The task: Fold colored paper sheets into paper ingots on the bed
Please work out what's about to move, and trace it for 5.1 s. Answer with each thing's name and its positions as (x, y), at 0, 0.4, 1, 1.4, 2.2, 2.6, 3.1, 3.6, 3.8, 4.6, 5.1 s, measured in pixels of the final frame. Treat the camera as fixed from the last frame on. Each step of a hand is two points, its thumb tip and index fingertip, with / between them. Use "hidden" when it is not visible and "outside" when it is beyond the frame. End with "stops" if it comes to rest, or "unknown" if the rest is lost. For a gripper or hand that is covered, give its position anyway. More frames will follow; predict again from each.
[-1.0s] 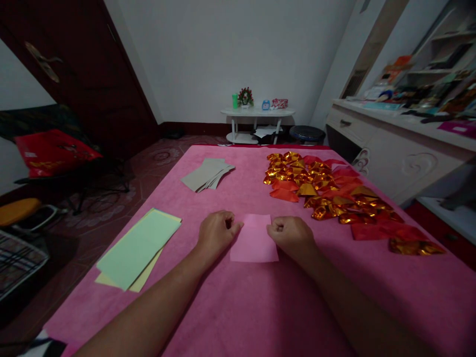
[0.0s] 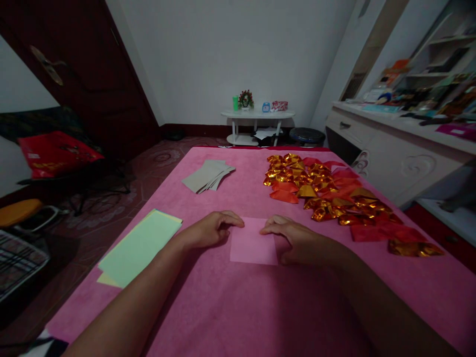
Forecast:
pink paper sheet: (254, 241) (253, 240) (254, 240) (253, 237) (255, 233) (253, 232) (253, 232) (254, 231) (255, 230) (255, 227) (255, 221)
left hand: (226, 231)/(245, 228) (246, 234)/(244, 220) (246, 234)/(241, 202) (246, 233)/(241, 202) (242, 218)/(233, 196) (246, 223)/(249, 220) (247, 226)/(247, 210) (248, 227)/(247, 212) (247, 224)/(247, 217) (245, 221)/(247, 214) (241, 219)/(247, 219)
right hand: (285, 256)/(262, 235) (269, 237)/(266, 218) (268, 231)/(267, 215) (268, 221)/(268, 212) (272, 213)/(271, 210) (268, 217)/(266, 215) (261, 228)/(259, 213) (262, 224)/(260, 214) (263, 222)/(261, 215) (264, 223)/(262, 210) (269, 218)/(265, 217)

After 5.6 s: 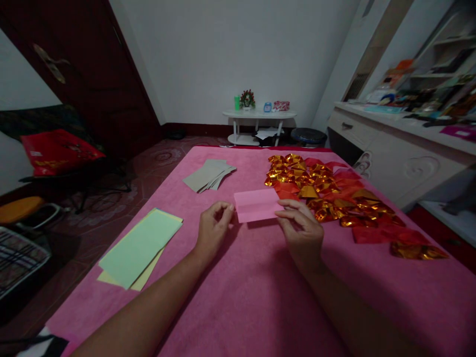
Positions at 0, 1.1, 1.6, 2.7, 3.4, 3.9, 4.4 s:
pink paper sheet: (257, 205) (246, 219) (244, 217) (243, 210) (266, 210) (256, 227) (255, 222)
left hand: (233, 207)/(235, 217) (239, 209)/(233, 196) (230, 204)/(230, 195) (227, 202)/(225, 193) (246, 221)/(236, 191) (247, 216)/(248, 216) (246, 214)/(245, 215)
right hand: (280, 214)/(275, 215) (258, 226)/(261, 222) (262, 221)/(261, 215) (262, 222)/(263, 219) (280, 215)/(277, 211) (279, 212)/(278, 212) (274, 216)/(271, 206)

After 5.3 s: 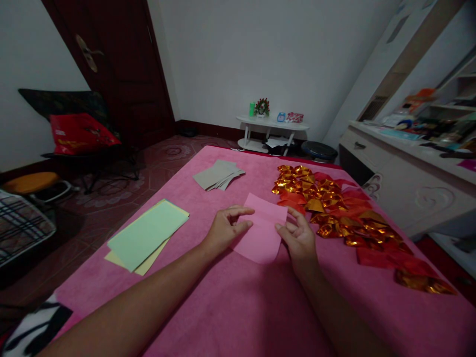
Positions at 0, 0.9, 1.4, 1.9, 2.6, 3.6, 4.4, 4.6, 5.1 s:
pink paper sheet: (262, 227) (261, 228) (261, 219) (263, 221) (262, 228) (264, 238) (264, 234) (272, 224) (270, 227)
left hand: (252, 222)/(255, 213) (252, 222)/(252, 212) (252, 219)/(254, 223) (251, 223)/(251, 213) (250, 221)/(250, 222) (258, 228)/(258, 232) (243, 210)/(244, 216) (236, 204)/(239, 211) (241, 211)/(246, 207)
right hand: (276, 223)/(285, 210) (273, 226)/(275, 217) (279, 223)/(276, 223) (275, 225)/(279, 215) (276, 227)/(276, 230) (274, 229)/(275, 238) (284, 225)/(284, 231) (290, 220)/(291, 224) (287, 220)/(290, 227)

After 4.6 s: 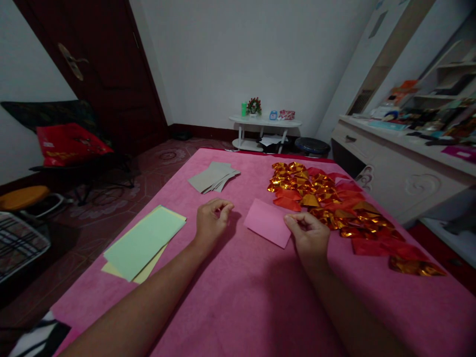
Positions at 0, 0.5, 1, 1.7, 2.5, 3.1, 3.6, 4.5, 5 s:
pink paper sheet: (269, 222) (267, 225) (262, 218) (260, 215) (257, 250) (263, 239) (258, 239) (261, 231) (258, 228)
left hand: (232, 205)/(235, 211) (237, 211)/(242, 207) (253, 216)/(259, 229) (253, 216)/(253, 232) (258, 226)/(247, 240) (254, 220)/(258, 218) (254, 223)/(248, 228) (248, 223)/(242, 204) (244, 218)/(238, 201)
right hand: (285, 216)/(287, 220) (283, 217)/(286, 223) (276, 227)/(276, 234) (263, 237)/(262, 248) (268, 231)/(270, 209) (275, 221)/(273, 222) (272, 221)/(274, 220) (277, 219)/(286, 214) (281, 218)/(289, 207)

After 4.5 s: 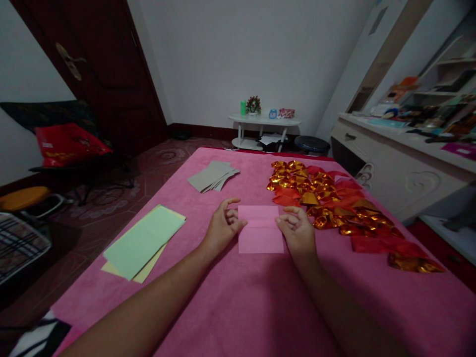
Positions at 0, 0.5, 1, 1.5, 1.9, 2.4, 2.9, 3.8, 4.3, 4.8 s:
pink paper sheet: (260, 229) (257, 226) (252, 222) (249, 223) (250, 225) (250, 219) (249, 215) (249, 216) (249, 210) (253, 215)
left hand: (247, 222)/(241, 203) (243, 217)/(237, 200) (239, 213)/(232, 199) (238, 213)/(232, 199) (237, 218)/(240, 201) (244, 238)/(246, 228) (239, 218)/(225, 226) (239, 224)/(235, 215) (242, 216)/(240, 214) (243, 215)/(242, 220)

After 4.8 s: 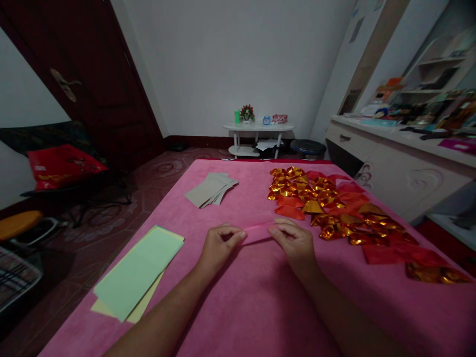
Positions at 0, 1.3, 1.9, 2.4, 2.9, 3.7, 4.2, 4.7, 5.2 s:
left hand: (246, 233)/(245, 238) (240, 228)/(241, 229) (240, 228)/(240, 228) (240, 228)/(241, 231) (242, 229)/(240, 232) (240, 230)/(237, 231) (239, 231)/(236, 231) (238, 233)/(235, 235) (236, 238)/(237, 231)
right hand: (271, 228)/(268, 229) (272, 228)/(271, 226) (273, 228)/(276, 227) (272, 229)/(276, 231) (272, 230)/(279, 234) (267, 231)/(269, 227) (268, 231)/(270, 231) (267, 232)/(271, 235) (268, 235)/(269, 236)

